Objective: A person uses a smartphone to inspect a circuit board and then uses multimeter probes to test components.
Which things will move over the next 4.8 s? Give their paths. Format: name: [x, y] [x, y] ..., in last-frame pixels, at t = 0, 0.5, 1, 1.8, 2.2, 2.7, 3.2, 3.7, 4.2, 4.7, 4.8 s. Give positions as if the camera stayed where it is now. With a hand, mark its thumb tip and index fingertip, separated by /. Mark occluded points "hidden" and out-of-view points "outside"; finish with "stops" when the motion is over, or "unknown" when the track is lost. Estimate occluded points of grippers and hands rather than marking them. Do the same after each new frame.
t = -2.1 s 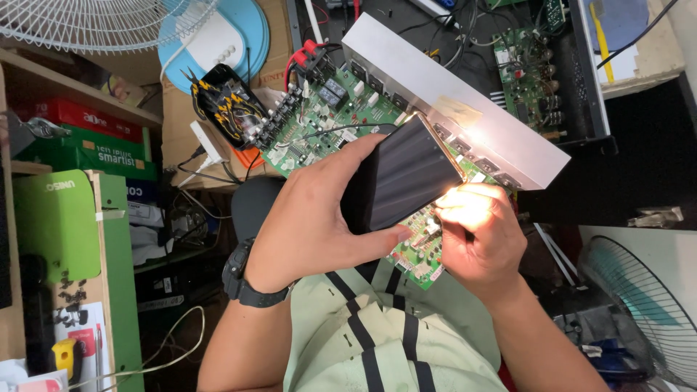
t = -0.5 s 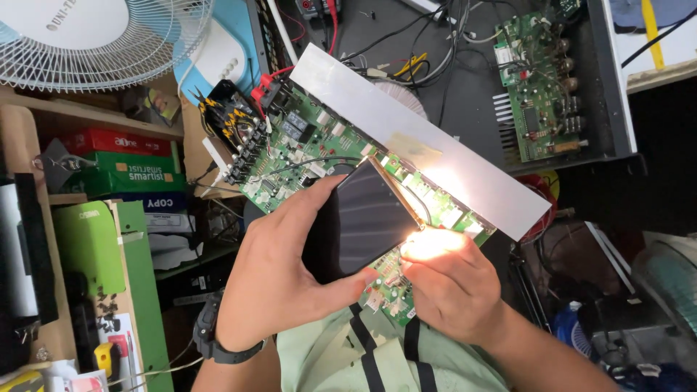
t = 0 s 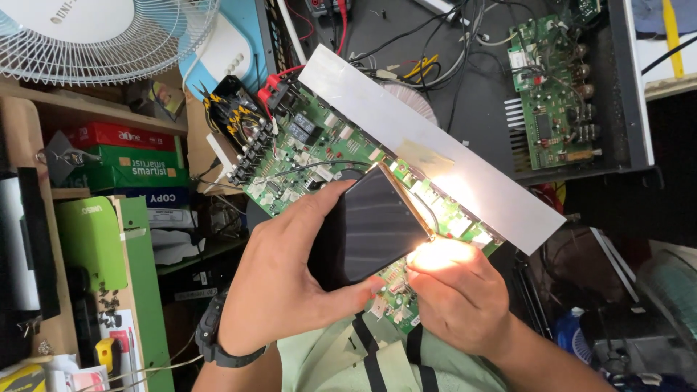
black smartphone: [368, 229] [368, 228] [371, 224] [374, 219] [367, 222] [374, 233] [369, 235] [370, 254] [368, 291] [368, 306] [369, 308]
left hand: [377, 279]/[352, 182] [379, 281]/[351, 181] [376, 281]/[350, 180] [376, 277]/[352, 174] [368, 278]/[342, 174] [373, 287]/[349, 184] [371, 292]/[343, 185] [366, 310]/[340, 207] [372, 349]/[332, 246] [370, 363]/[325, 265] [372, 365]/[327, 265]
right hand: [422, 272]/[412, 278] [422, 276]/[417, 279] [429, 270]/[423, 277] [432, 264]/[432, 273] [432, 259]/[430, 271] [443, 258]/[434, 273] [437, 259]/[436, 273] [456, 260]/[454, 283] [454, 256]/[457, 285] [445, 253]/[439, 259] [447, 257]/[437, 255]

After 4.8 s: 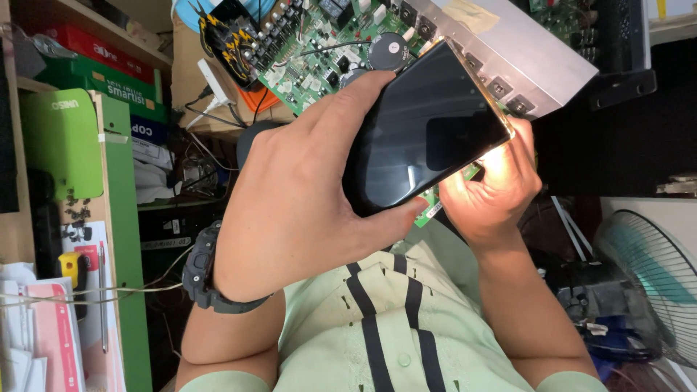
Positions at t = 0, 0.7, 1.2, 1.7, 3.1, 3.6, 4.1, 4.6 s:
black smartphone: [425, 128] [415, 122] [397, 116] [384, 104] [387, 93] [396, 88] stops
left hand: [414, 204]/[389, 74] [410, 194]/[375, 71] [399, 188]/[358, 69] [391, 175]/[347, 61] [391, 166]/[351, 49] [397, 160]/[359, 44] stops
right hand: [472, 139]/[467, 130] [473, 138]/[476, 161] [487, 140]/[482, 149] [486, 141]/[488, 145] [467, 134]/[473, 143] [463, 133]/[467, 142] stops

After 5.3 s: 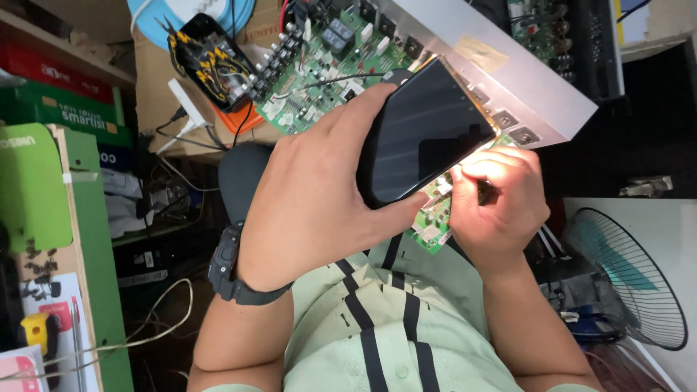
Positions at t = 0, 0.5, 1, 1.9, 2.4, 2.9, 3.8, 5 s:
black smartphone: [424, 133] [421, 133] [419, 134] [411, 130] [407, 128] [395, 121] [383, 104] [291, 128]
black tweezers: hidden hidden hidden hidden hidden outside [592, 26] hidden
left hand: [420, 195]/[391, 85] [417, 194]/[392, 83] [416, 194]/[393, 81] [413, 186]/[389, 80] [412, 184]/[387, 83] [413, 171]/[375, 74] [408, 155]/[364, 50] [327, 184]/[231, 92]
right hand: [467, 159]/[473, 174] [461, 159]/[469, 173] [459, 160]/[464, 174] [458, 162]/[458, 174] [460, 166]/[467, 175] outside [594, 21]/[582, 21] [306, 237]/[296, 159]

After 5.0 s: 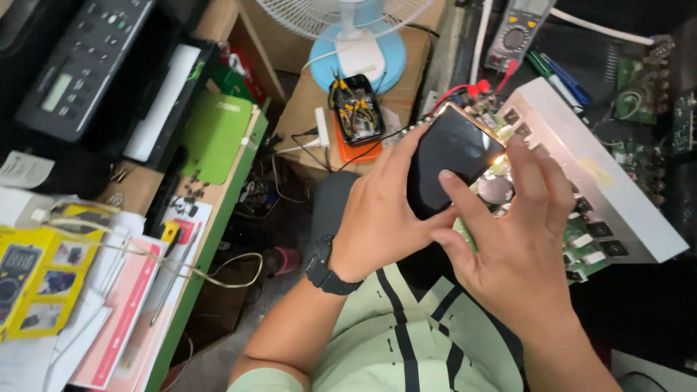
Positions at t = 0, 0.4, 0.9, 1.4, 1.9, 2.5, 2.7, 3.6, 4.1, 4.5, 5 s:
black smartphone: [453, 159] [377, 161] [344, 172] [340, 170] [292, 189] outside outside hidden hidden hidden hidden
left hand: [457, 207]/[427, 123] [405, 200]/[366, 134] [301, 182]/[311, 145] [353, 180]/[321, 145] [302, 187]/[287, 162] outside outside [72, 242]/[58, 260] [402, 111]/[413, 97] [449, 93]/[454, 91] [426, 84]/[434, 71]
right hand: [434, 234]/[449, 179] [406, 239]/[415, 177] [365, 201]/[372, 167] [352, 217]/[358, 179] [312, 246]/[300, 207] [281, 280]/[265, 250] [276, 282]/[264, 248] [334, 310]/[323, 280] [464, 274]/[455, 239] [465, 234]/[458, 204] [488, 132]/[481, 114]

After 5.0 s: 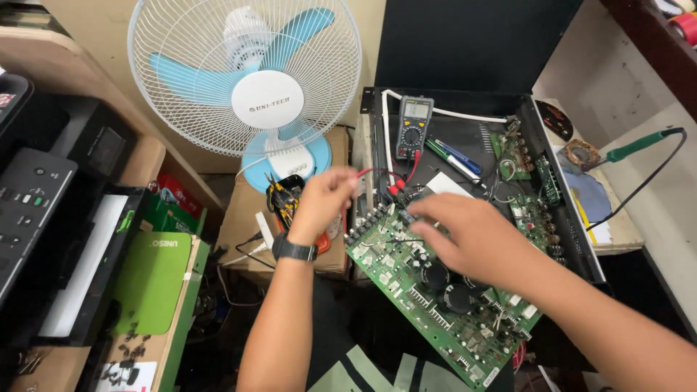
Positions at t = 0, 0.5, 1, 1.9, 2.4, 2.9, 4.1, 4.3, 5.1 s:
red multimeter probe: [355, 176] [363, 182] [297, 185] [437, 380] [487, 368] [514, 344] [356, 258] [354, 257] [354, 253]
black multimeter probe: [346, 183] [356, 192] [285, 195] outside [504, 382] [489, 340] [340, 251] [336, 247] [337, 242]
left hand: [353, 185]/[357, 172] [370, 144]/[366, 137] [290, 195]/[308, 194] [434, 375]/[449, 328] [489, 367]/[505, 350] [494, 342]/[504, 318] [352, 247]/[370, 249] [349, 244]/[367, 247] [350, 238]/[367, 241]
right hand: [414, 227]/[404, 212] [353, 172]/[352, 178] [335, 188]/[324, 188] [434, 391]/[416, 386] [480, 379]/[460, 347] [500, 327]/[489, 310] [418, 136]/[413, 138] stops

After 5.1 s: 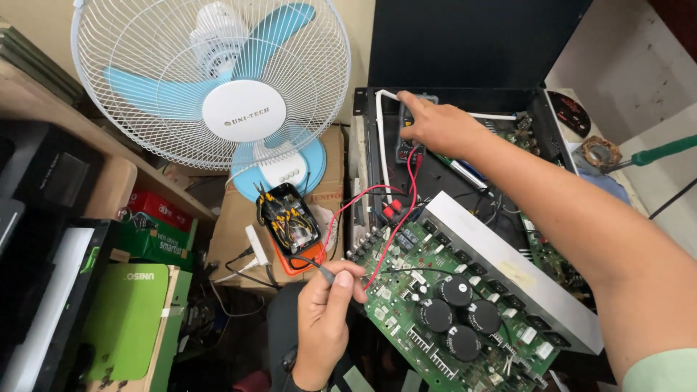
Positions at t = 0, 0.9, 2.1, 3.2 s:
red multimeter probe: [351, 290] [485, 219] outside [531, 386]
black multimeter probe: [331, 278] [343, 316] [477, 354] [479, 325]
left hand: [346, 274]/[365, 274] [316, 310]/[344, 292] [488, 355]/[492, 347] [481, 335]/[471, 336]
right hand: [424, 134]/[421, 139] [493, 234]/[450, 197] [518, 384]/[522, 381] [521, 377]/[518, 378]

